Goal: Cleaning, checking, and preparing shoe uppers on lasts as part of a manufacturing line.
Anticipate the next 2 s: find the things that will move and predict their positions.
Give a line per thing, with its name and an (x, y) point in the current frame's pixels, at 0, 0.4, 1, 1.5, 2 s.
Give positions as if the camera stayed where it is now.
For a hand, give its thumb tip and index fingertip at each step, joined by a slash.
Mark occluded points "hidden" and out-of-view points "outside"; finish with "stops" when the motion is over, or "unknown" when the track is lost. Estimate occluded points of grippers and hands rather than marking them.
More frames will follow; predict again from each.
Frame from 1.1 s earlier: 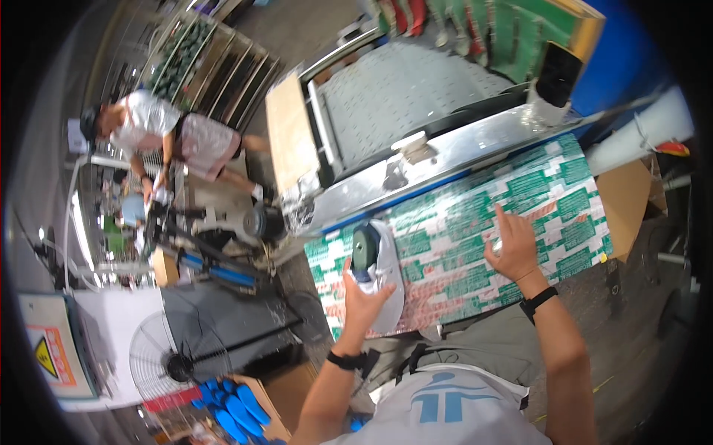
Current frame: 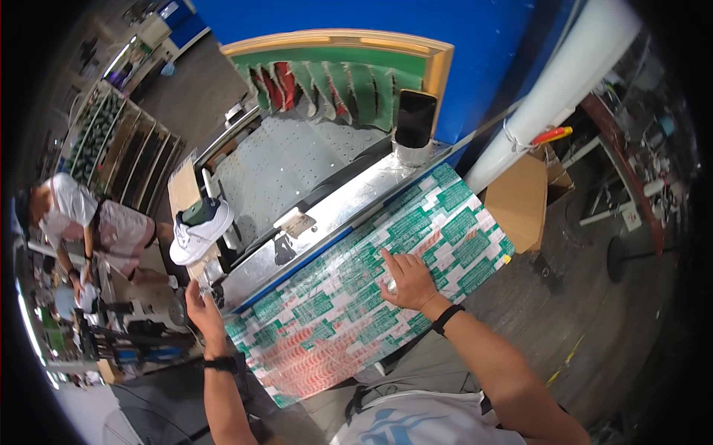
white sneaker on green last: hidden hidden (367, 88) (358, 106) (331, 120)
left hand: (206, 295)/(193, 281) (252, 320)/(230, 318) (255, 326)/(233, 323) (252, 335)/(229, 331) (260, 332)/(236, 330)
right hand: (385, 284)/(384, 252) (383, 266)/(392, 231) (346, 51)/(368, 52) (344, 103)/(382, 84) (336, 95)/(330, 105)

